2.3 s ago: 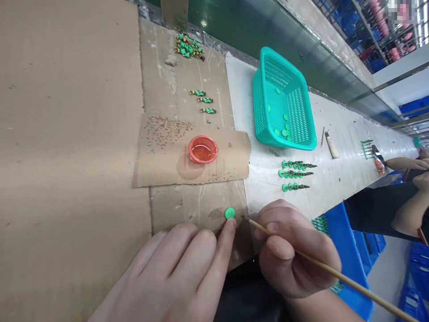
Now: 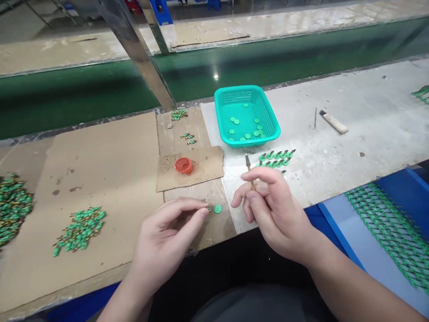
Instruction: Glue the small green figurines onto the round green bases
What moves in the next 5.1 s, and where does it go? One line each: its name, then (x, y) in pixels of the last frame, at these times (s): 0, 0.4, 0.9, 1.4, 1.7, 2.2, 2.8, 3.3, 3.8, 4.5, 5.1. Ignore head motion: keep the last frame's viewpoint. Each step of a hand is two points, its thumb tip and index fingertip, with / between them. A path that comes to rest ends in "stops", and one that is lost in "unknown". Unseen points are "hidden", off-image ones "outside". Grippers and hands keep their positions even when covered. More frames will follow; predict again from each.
wooden glue applicator stick: (251, 182) (255, 183) (255, 181) (257, 191) (254, 184) (233, 179) (229, 180) (229, 181) (217, 182) (235, 195) (225, 192)
small green and gold figurine: (208, 208) (214, 208) (216, 208) (218, 209) (218, 209) (219, 209) hidden hidden hidden hidden hidden
left hand: (207, 209)/(205, 211) (212, 209)/(214, 210) (214, 209)/(215, 210) (213, 213)/(217, 213) stops
right hand: (250, 197)/(238, 181) (247, 189)/(245, 186) (249, 192)/(243, 188) (253, 199)/(244, 200) (247, 198)/(242, 204) (227, 202)/(235, 210) (226, 201)/(234, 208) (221, 202)/(230, 210) (221, 202)/(229, 211) (223, 208)/(232, 218) (222, 205)/(229, 219)

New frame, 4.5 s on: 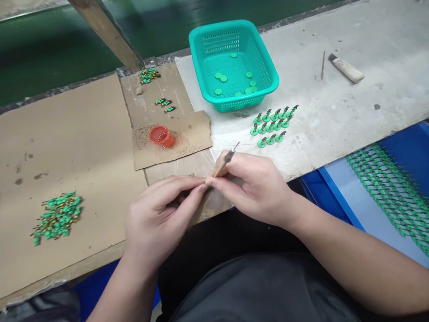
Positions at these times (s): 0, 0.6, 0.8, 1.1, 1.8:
wooden glue applicator stick: (223, 164) (208, 160) (262, 144) (257, 153) (291, 199)
round green base: (209, 182) (209, 182) (209, 182) (200, 191) (247, 143)
small green and gold figurine: hidden hidden (206, 183) (188, 188) (246, 136)
left hand: (201, 186)/(207, 186) (199, 185)/(207, 187) (202, 185)/(203, 185) (187, 187)/(184, 187) (243, 137)/(245, 143)
right hand: (208, 180)/(220, 190) (206, 176)/(216, 190) (230, 166)/(241, 170) (233, 175)/(242, 179) (279, 208)/(282, 217)

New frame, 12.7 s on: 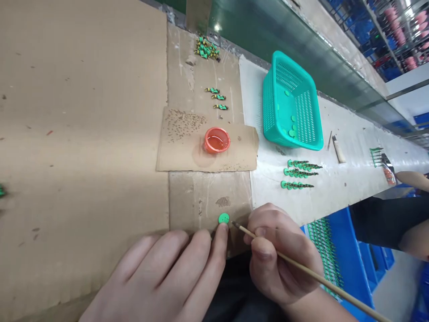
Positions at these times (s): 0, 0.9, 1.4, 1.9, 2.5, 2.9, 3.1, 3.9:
wooden glue applicator stick: (310, 272) (324, 261) (253, 228) (258, 228) (284, 285) (290, 277) (297, 217) (317, 203)
small green and gold figurine: hidden hidden (206, 239) (198, 255) (262, 286) (252, 265) (238, 237) (235, 225)
left hand: (207, 266)/(223, 236) (203, 264)/(221, 236) (204, 256)/(223, 235) (201, 274)/(189, 239) (294, 317)/(252, 275) (275, 294)/(230, 254) (243, 246)/(223, 231) (228, 228)/(236, 228)
right hand: (264, 237)/(255, 246) (268, 233)/(263, 235) (240, 225)/(228, 233) (245, 234)/(243, 238) (263, 297)/(260, 306) (289, 258)/(271, 266) (286, 221)/(294, 194) (303, 216)/(310, 214)

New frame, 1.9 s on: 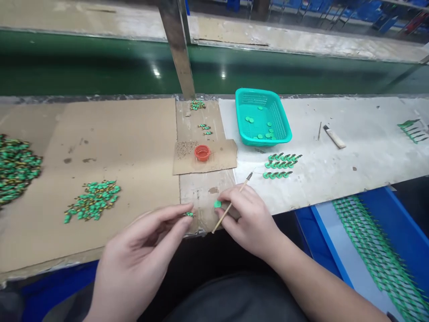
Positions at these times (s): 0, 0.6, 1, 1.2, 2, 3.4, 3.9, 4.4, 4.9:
wooden glue applicator stick: (232, 203) (232, 224) (234, 218) (251, 189) (263, 177) (255, 177) (248, 179) (232, 180) (222, 183)
small green and gold figurine: (190, 214) (211, 217) (208, 209) (212, 204) (217, 202) (218, 204) hidden hidden hidden
left hand: (188, 219)/(187, 208) (218, 223)/(210, 216) (207, 211)/(203, 209) (209, 204)/(206, 204) (211, 203)/(217, 204) (213, 208)/(224, 205) (213, 208)/(223, 206) (210, 208)/(220, 207) (210, 208)/(219, 207)
right hand: (224, 208)/(218, 207) (210, 221)/(215, 232) (232, 207)/(220, 211) (247, 194)/(240, 173) (254, 188)/(255, 184) (243, 197)/(252, 205) (237, 194)/(238, 202) (227, 197)/(222, 204) (226, 196)/(222, 208)

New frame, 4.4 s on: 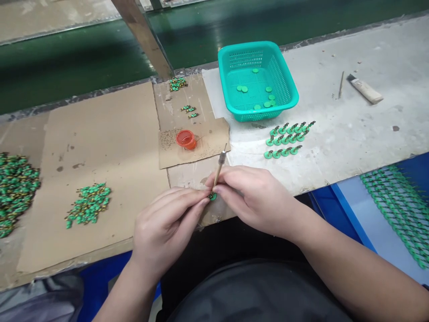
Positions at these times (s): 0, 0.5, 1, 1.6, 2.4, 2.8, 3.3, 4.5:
wooden glue applicator stick: (219, 168) (207, 173) (238, 165) (222, 183) (251, 163) (250, 167) (251, 168) (226, 185)
round green base: (213, 196) (213, 196) (213, 196) (213, 196) (211, 201) (200, 210) (207, 205) (211, 201)
small green and gold figurine: hidden hidden (210, 195) (208, 197) (205, 200) (191, 204) (201, 202) (207, 201)
left hand: (201, 202)/(210, 200) (202, 202)/(210, 200) (203, 201)/(211, 198) (202, 202)/(213, 199) (196, 200)/(205, 199) (194, 197)/(193, 202) (196, 202)/(203, 204) (200, 205)/(211, 202)
right hand: (215, 189)/(210, 197) (213, 188)/(210, 203) (226, 184)/(220, 193) (217, 196)/(213, 208) (232, 182)/(230, 185) (230, 184)/(228, 189) (230, 185)/(225, 189) (215, 196)/(210, 207)

